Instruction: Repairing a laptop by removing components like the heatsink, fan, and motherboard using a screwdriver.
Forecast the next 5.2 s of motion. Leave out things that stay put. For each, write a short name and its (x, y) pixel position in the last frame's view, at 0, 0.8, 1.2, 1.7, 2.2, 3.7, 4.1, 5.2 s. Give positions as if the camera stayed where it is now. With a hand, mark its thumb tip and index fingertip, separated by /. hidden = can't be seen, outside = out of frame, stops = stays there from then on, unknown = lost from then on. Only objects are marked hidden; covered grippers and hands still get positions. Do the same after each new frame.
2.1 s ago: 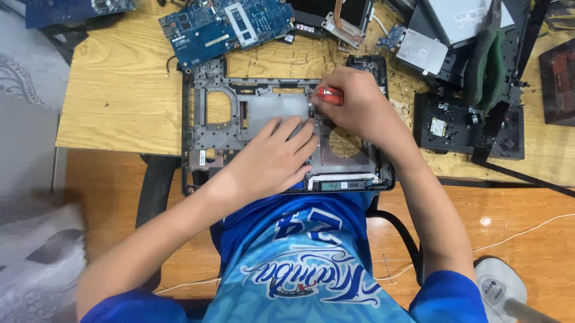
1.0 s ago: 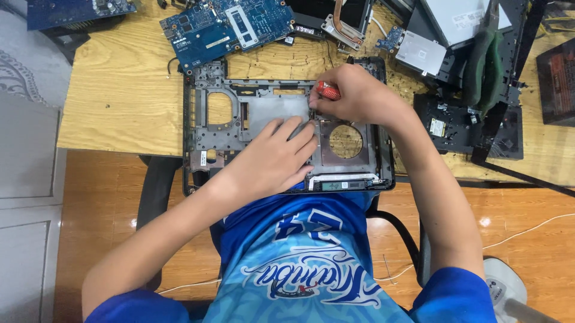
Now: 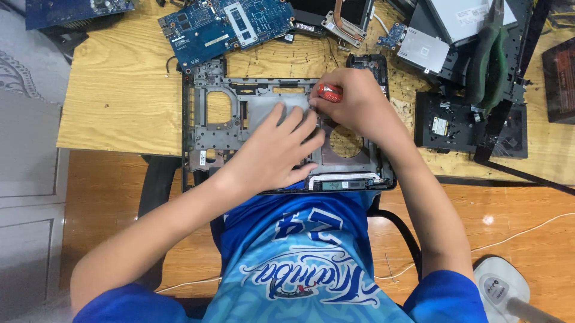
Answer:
red-handled screwdriver: (330, 92) (341, 120) (344, 139) (336, 136) (336, 131) (340, 130) (343, 127) (371, 131)
blue laptop motherboard: (228, 25) (228, 25) (228, 25) (228, 25) (228, 25) outside outside (266, 93)
left hand: (314, 167)/(316, 130) (315, 176)/(311, 132) (306, 202)/(300, 144) (291, 197)/(296, 149) (305, 190)/(301, 145) (217, 31)/(186, 0) (172, 28)/(152, 3) (182, 129)/(162, 97)
right hand: (314, 103)/(316, 93) (321, 118)/(313, 107) (339, 136)/(319, 109) (333, 135)/(312, 102) (332, 135)/(316, 96) (336, 128)/(318, 94) (339, 124)/(323, 92) (349, 106)/(338, 88)

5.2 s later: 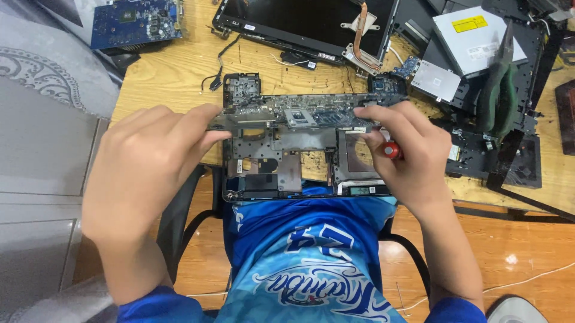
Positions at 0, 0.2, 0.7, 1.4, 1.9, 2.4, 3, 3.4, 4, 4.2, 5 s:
red-handled screwdriver: (391, 150) (405, 147) (367, 139) (403, 114) (437, 60) (433, 46) (394, 150) (376, 183) (364, 182) (373, 172) (372, 178)
blue laptop motherboard: (301, 111) (297, 109) (288, 103) (284, 125) (292, 138) (294, 132) (300, 117) (300, 134) (299, 129) (299, 122) (304, 128)
left hand: (225, 138)/(213, 110) (219, 141)/(204, 121) (198, 143)/(185, 117) (195, 156)/(184, 125) (204, 161)/(196, 132) (211, 153)/(204, 130) (230, 146)/(218, 126) (232, 167)/(223, 142) (232, 160)/(222, 139) (232, 148)/(218, 133) (236, 156)/(225, 136)
right hand: (371, 127)/(362, 111) (369, 125)/(370, 103) (347, 138)/(359, 127) (405, 111)/(404, 97) (409, 64)/(415, 57) (420, 49)/(421, 34) (363, 135)/(368, 94) (358, 164)/(344, 143) (358, 162)/(344, 139) (359, 150)/(352, 130) (364, 153)/(358, 140)

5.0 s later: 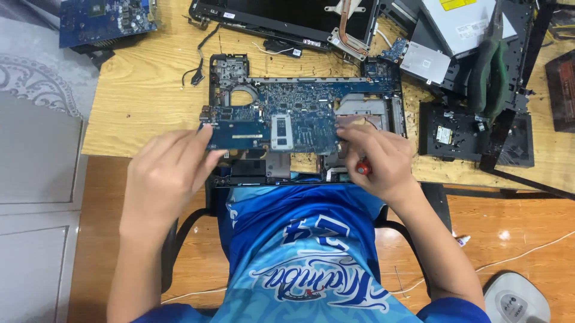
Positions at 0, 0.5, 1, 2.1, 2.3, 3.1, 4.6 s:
red-handled screwdriver: (363, 167) (353, 169) (352, 171) (351, 178) (344, 178) (356, 189) (356, 188)
blue laptop motherboard: (289, 118) (291, 128) (293, 128) (291, 132) (291, 131) (291, 137) (290, 138)
left hand: (221, 151)/(207, 130) (229, 175)/(218, 150) (230, 182)/(258, 153) (273, 191)/(267, 142) (266, 163)/(256, 134) (223, 102)/(215, 96) (214, 74)/(217, 66)
right hand: (354, 142)/(347, 128) (320, 176)/(331, 141) (321, 180)/(330, 145) (320, 194)/(321, 156) (319, 195)/(320, 155) (331, 194)/(325, 162) (328, 194)/(324, 163)

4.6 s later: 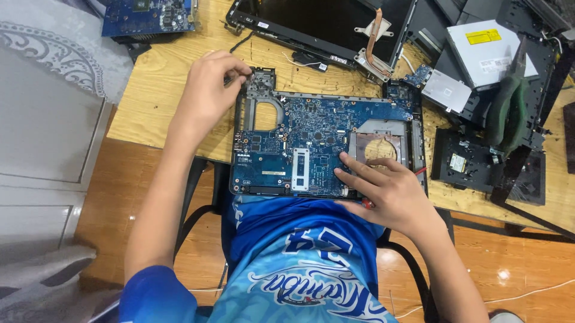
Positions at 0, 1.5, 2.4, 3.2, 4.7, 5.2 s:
red-handled screwdriver: (368, 202) (367, 200) (366, 202) (360, 191) (281, 103) (285, 104)
left hand: (244, 78)/(247, 70) (246, 92)/(247, 79) (250, 106)/(248, 81) (253, 109)/(249, 84) (252, 108)/(255, 78) (253, 108)/(254, 81)
right hand: (339, 205)/(339, 174) (338, 205)/(339, 171) (337, 206)/(337, 172) (322, 191)/(322, 158) (273, 108)/(263, 84) (282, 107)/(264, 85)

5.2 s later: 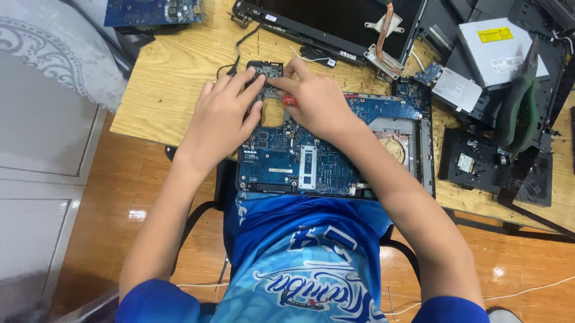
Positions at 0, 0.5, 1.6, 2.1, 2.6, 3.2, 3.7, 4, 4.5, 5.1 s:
red-handled screwdriver: (291, 100) (281, 91) (271, 90) (266, 85) (297, 95) (296, 105) (300, 98) (291, 103) (300, 97) (290, 103)
left hand: (259, 105)/(260, 77) (257, 105)/(260, 73) (256, 89)/(261, 79) (252, 94)/(258, 82) (258, 106)/(267, 83) (259, 108)/(270, 83) (260, 110)/(270, 82) (261, 113)/(270, 82) (264, 112)/(272, 82) (270, 113)/(271, 81)
right hand: (288, 104)/(270, 81) (266, 95)/(271, 85) (272, 96)/(274, 82) (275, 87)/(281, 85) (282, 97)/(283, 82) (289, 100)/(287, 89) (285, 96)/(287, 88) (283, 95)/(286, 86) (287, 98)/(286, 81) (279, 99)/(289, 91)

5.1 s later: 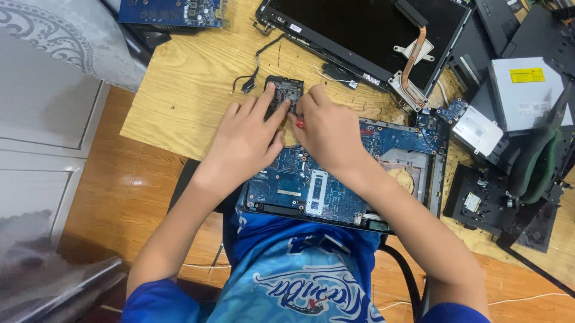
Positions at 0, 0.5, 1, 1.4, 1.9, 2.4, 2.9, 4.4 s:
red-handled screwdriver: (301, 123) (293, 120) (365, 115) (313, 113) (372, 133) (382, 146) (320, 142) (313, 121)
right hand: (290, 118)/(302, 111) (303, 115)/(303, 98) (306, 120)/(301, 109) (307, 119)/(300, 106) (299, 129)/(298, 100) (313, 140)/(306, 101) (311, 139)/(296, 107) (302, 119)/(302, 109)

